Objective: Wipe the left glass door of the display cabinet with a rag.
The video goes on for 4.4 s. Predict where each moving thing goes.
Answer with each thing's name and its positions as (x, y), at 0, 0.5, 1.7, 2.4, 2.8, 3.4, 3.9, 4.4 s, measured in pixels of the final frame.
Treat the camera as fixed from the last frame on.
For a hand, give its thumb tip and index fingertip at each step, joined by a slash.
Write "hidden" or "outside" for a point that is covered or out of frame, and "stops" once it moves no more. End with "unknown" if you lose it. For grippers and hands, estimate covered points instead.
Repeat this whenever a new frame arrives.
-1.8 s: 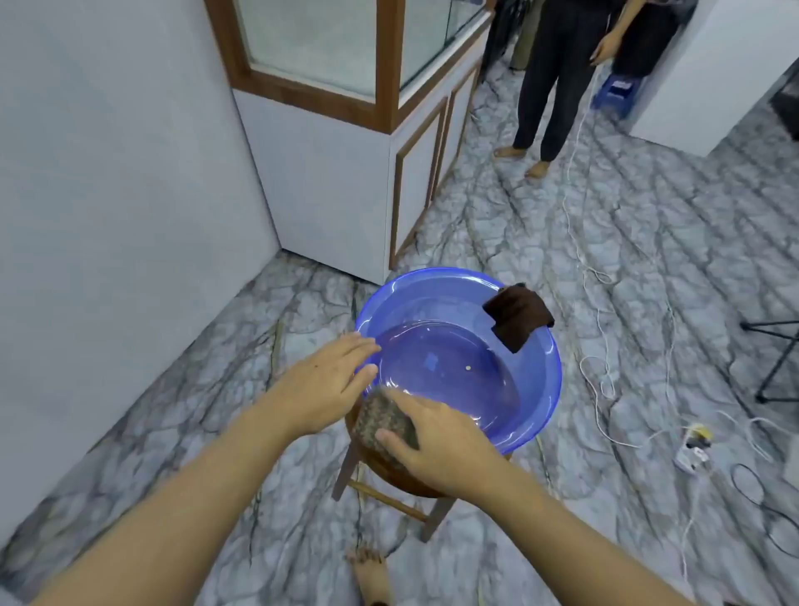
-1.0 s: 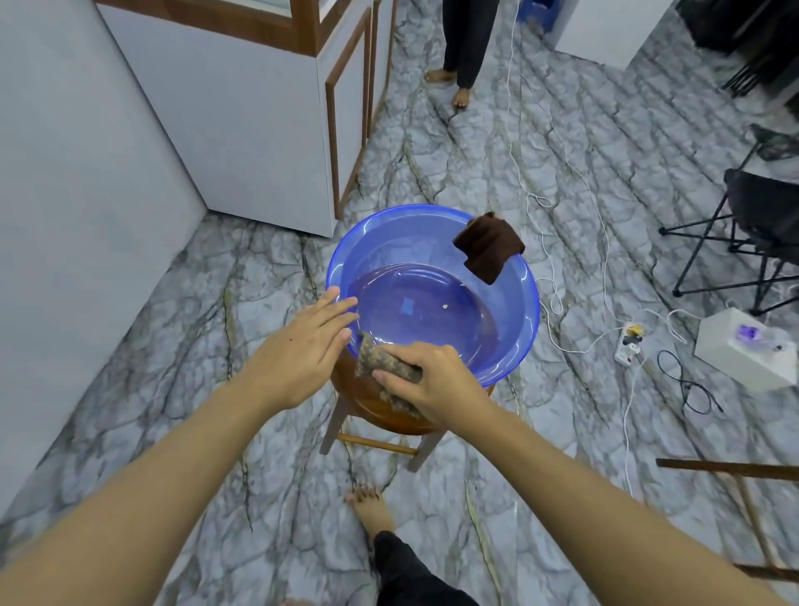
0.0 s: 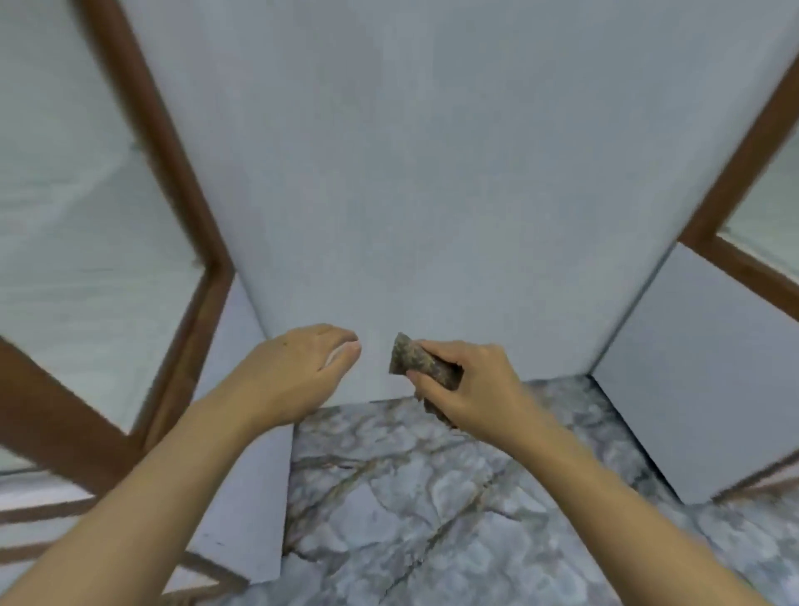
grey-brown patterned rag: (422, 365) (84, 126) outside outside outside outside outside outside
left hand: (361, 340)/(364, 335) outside/(5, 105) unknown
right hand: (412, 371)/(398, 356) (78, 139)/(38, 111) outside outside outside outside outside outside

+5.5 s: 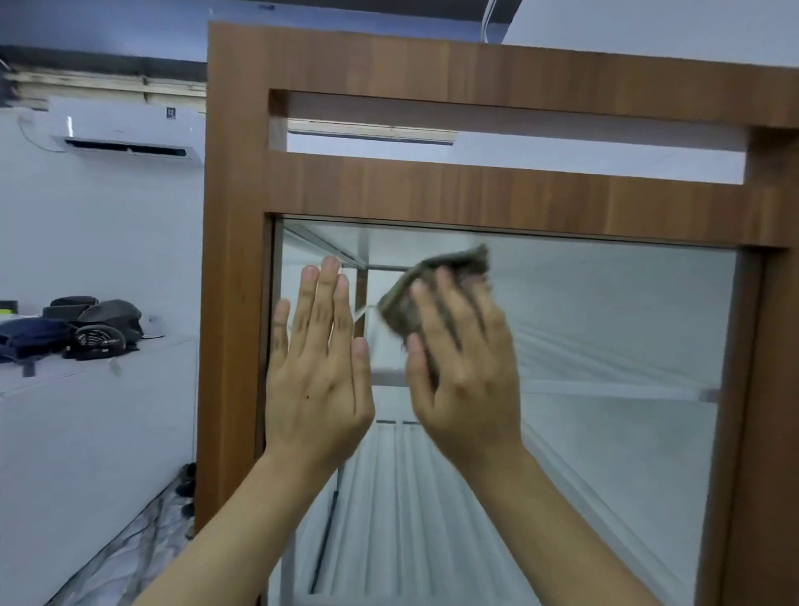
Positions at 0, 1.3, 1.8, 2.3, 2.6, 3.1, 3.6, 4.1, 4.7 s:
grey-brown patterned rag: (431, 294) (424, 402) (565, 334) (591, 281) (585, 309) (542, 283) (592, 371) (673, 322) (577, 326)
left hand: (353, 333)/(334, 269) (359, 340)/(351, 272) (408, 337)/(400, 269) (451, 340)/(439, 275) (451, 340)/(439, 275) (449, 340)/(437, 275) (450, 340)/(438, 275) (510, 348)/(491, 281) (510, 348)/(490, 283)
right hand: (420, 332)/(429, 283) (420, 428)/(426, 386) (546, 354)/(563, 318) (574, 293)/(597, 266) (564, 324)/(587, 293) (529, 313)/(545, 278) (581, 394)/(593, 357) (651, 335)/(669, 307) (569, 352)/(579, 314)

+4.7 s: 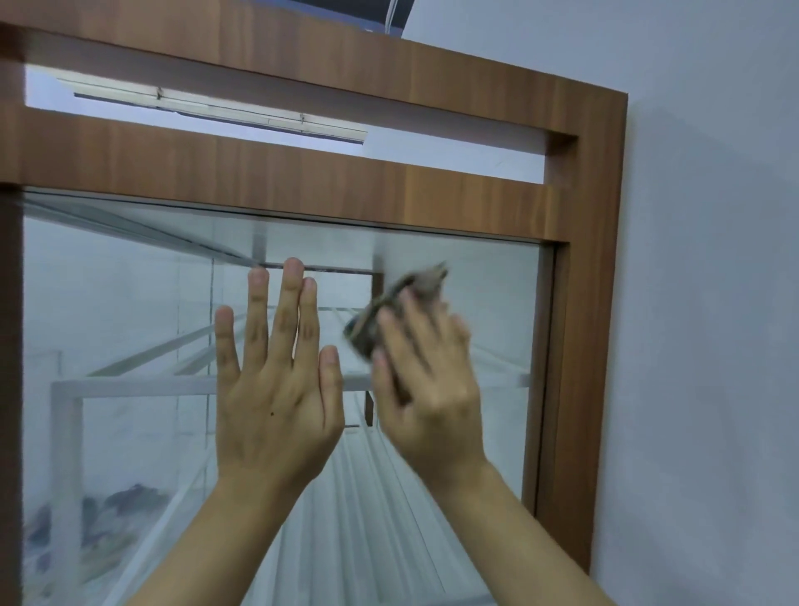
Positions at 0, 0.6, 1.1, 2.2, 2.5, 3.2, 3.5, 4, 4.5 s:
grey-brown patterned rag: (393, 319) (494, 269) (509, 311) (497, 563) (505, 355) (456, 523) (371, 380) (351, 469) (320, 526)
left hand: (320, 344)/(295, 274) (322, 346)/(297, 274) (380, 360)/(361, 289) (357, 440)/(336, 375) (357, 442)/(339, 375) (240, 454)/(222, 387) (224, 459)/(205, 390) stops
right hand: (386, 345)/(396, 306) (471, 279)/(491, 249) (490, 334)/(509, 301) (474, 576)/(494, 530) (484, 375)/(506, 341) (435, 550)/(452, 503) (358, 416)/(379, 376) (339, 498)/(358, 452) (309, 547)/(325, 499)

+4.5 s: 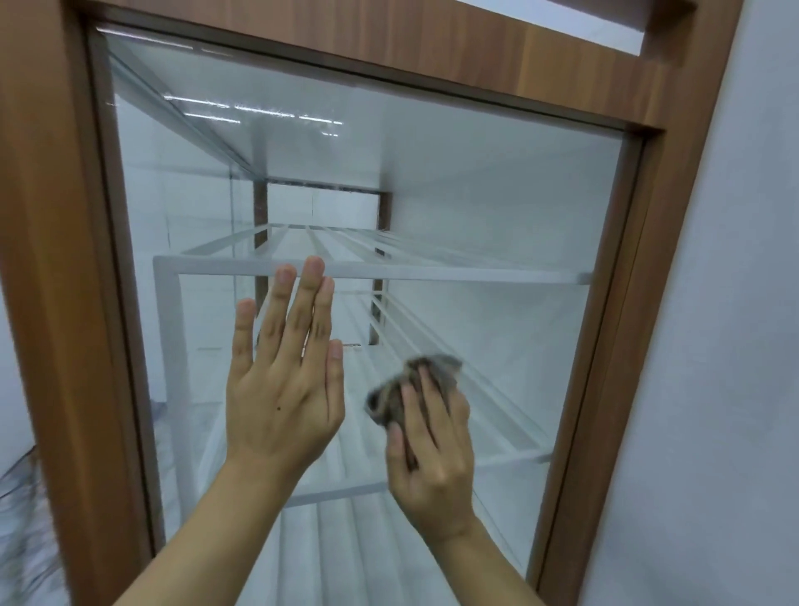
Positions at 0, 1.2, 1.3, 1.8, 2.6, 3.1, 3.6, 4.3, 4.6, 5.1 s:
grey-brown patterned rag: (409, 395) (389, 233) (357, 285) (327, 258) (301, 267) (243, 201) (192, 164) (181, 364) (193, 426) (190, 484)
left hand: (326, 334)/(312, 269) (250, 348)/(222, 278) (250, 350)/(224, 280) (179, 353)/(143, 274) (183, 352)/(148, 274) (109, 361)/(84, 287) (94, 367)/(67, 293) (98, 370)/(76, 292) (98, 368)/(78, 294) (95, 375)/(73, 298)
right hand: (400, 411)/(413, 373) (370, 255)/(395, 220) (343, 315)/(365, 275) (309, 293)/(329, 250) (283, 291)/(304, 251) (227, 236)/(248, 187) (180, 206)/(190, 146) (180, 395)/(156, 349) (194, 463)/(171, 419) (205, 510)/(173, 477)

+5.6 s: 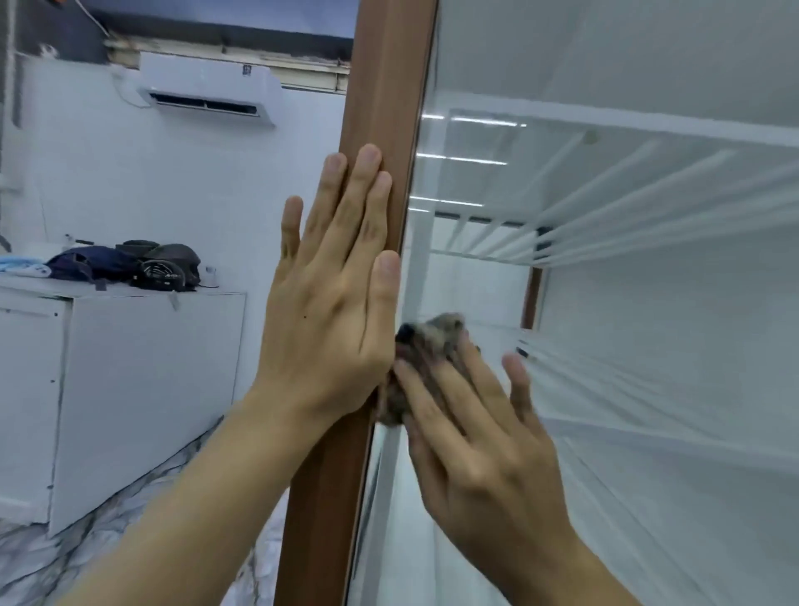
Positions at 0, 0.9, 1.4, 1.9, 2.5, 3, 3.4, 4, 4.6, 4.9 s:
grey-brown patterned rag: (419, 360) (430, 439) (421, 359) (614, 266) (576, 419) (645, 477) (606, 499) outside (698, 396) outside
left hand: (377, 247)/(370, 166) (362, 389)/(360, 290) (357, 391)/(359, 290) (399, 405)/(370, 296) (482, 406)/(483, 310) (493, 414)/(479, 314) (493, 414)/(482, 312) (598, 436)/(586, 328) (606, 432)/(602, 332) (613, 437)/(603, 336)
right hand: (420, 398)/(409, 346) (434, 486)/(435, 418) (408, 416)/(417, 337) (589, 308)/(611, 247) (566, 463)/(577, 394) (631, 516)/(642, 441) (590, 539)/(596, 466) outside (683, 442)/(696, 372) outside

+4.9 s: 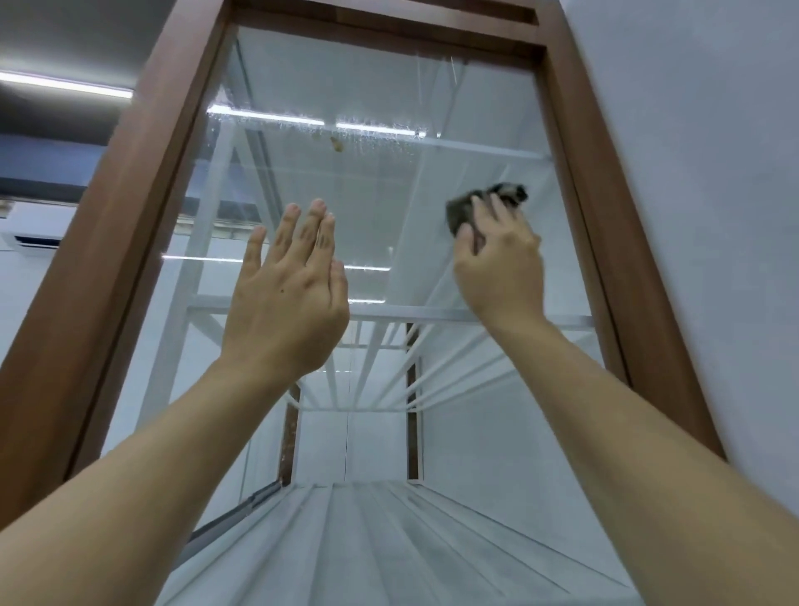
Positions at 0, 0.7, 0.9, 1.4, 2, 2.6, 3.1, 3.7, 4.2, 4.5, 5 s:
grey-brown patterned rag: (481, 210) (523, 272) (530, 208) (524, 260) (577, 315) (557, 237) (564, 277) (604, 447) (448, 455) (531, 298) (480, 303)
left hand: (333, 260)/(323, 204) (427, 271)/(408, 218) (429, 271)/(408, 216) (427, 270)/(408, 216) (431, 281)/(407, 225) (434, 306)/(410, 243) (430, 319)/(405, 259) (431, 376)/(403, 308) (341, 359)/(329, 295) (319, 370)/(309, 302) (320, 369)/(307, 301)
right hand: (464, 224)/(476, 197) (513, 296)/(518, 260) (512, 223)/(523, 196) (519, 281)/(525, 247) (565, 337)/(571, 302) (548, 252)/(559, 225) (554, 299)/(563, 271) (585, 474)/(592, 410) (445, 506)/(438, 429) (509, 321)/(527, 286) (461, 337)/(478, 293)

